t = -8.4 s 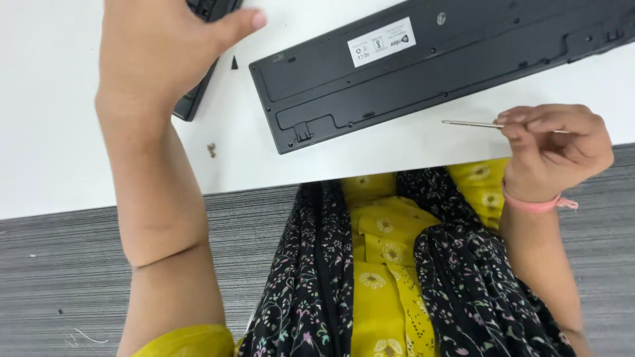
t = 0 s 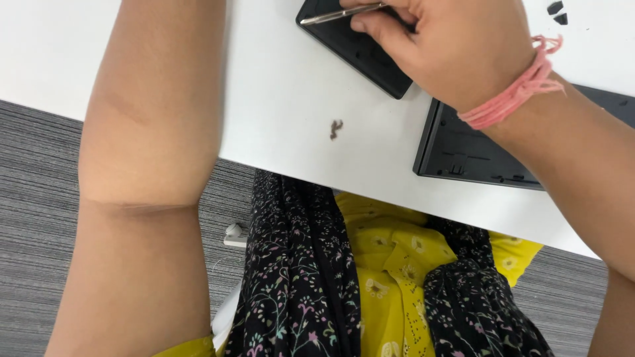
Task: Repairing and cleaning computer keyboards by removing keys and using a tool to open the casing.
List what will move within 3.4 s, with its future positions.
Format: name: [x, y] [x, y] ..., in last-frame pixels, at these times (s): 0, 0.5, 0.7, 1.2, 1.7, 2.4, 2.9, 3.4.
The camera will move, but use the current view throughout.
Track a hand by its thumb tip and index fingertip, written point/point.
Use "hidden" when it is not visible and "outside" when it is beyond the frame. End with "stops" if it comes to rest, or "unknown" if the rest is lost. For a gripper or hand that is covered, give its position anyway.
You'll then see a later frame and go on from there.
thin silver screwdriver: [357, 11] [527, 174] [567, 213] [472, 284] [458, 278] [436, 275] [438, 197] [409, 186]
black keyboard with white Enter label: [526, 149] [526, 149] [526, 149] [526, 149] [526, 149] [526, 149] [526, 149] [454, 154]
black keyboard with missing keys: [359, 48] [403, 51] [424, 52] [424, 52] [424, 52] [424, 52] hidden hidden

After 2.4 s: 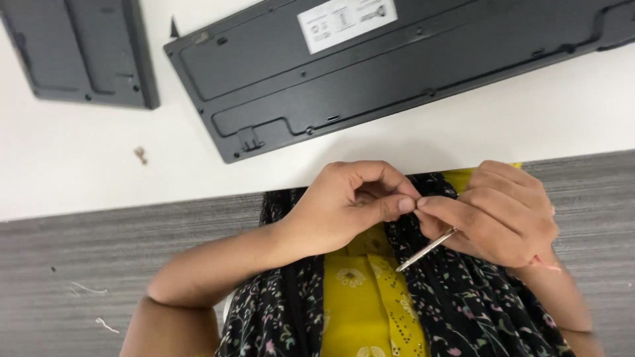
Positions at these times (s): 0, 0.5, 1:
thin silver screwdriver: [432, 247] [430, 138] [373, 138]
black keyboard with white Enter label: [397, 60] [397, 60] [431, 68]
left hand: [409, 204]/[415, 199] [325, 145]/[318, 121] [337, 150]/[329, 121]
right hand: [412, 210]/[425, 197] [417, 139]/[419, 127] [390, 131]/[388, 134]

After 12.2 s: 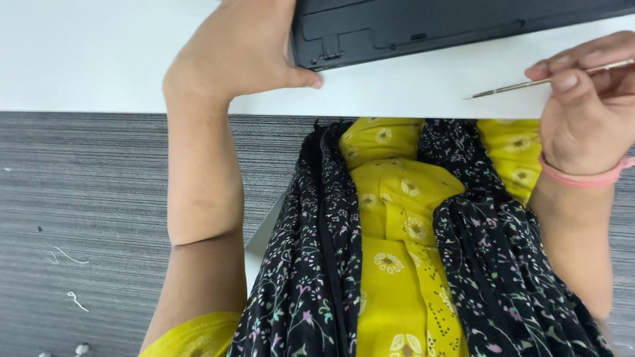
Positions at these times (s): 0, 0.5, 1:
thin silver screwdriver: [548, 80] [621, 115] outside
right hand: [578, 78]/[592, 75] outside outside

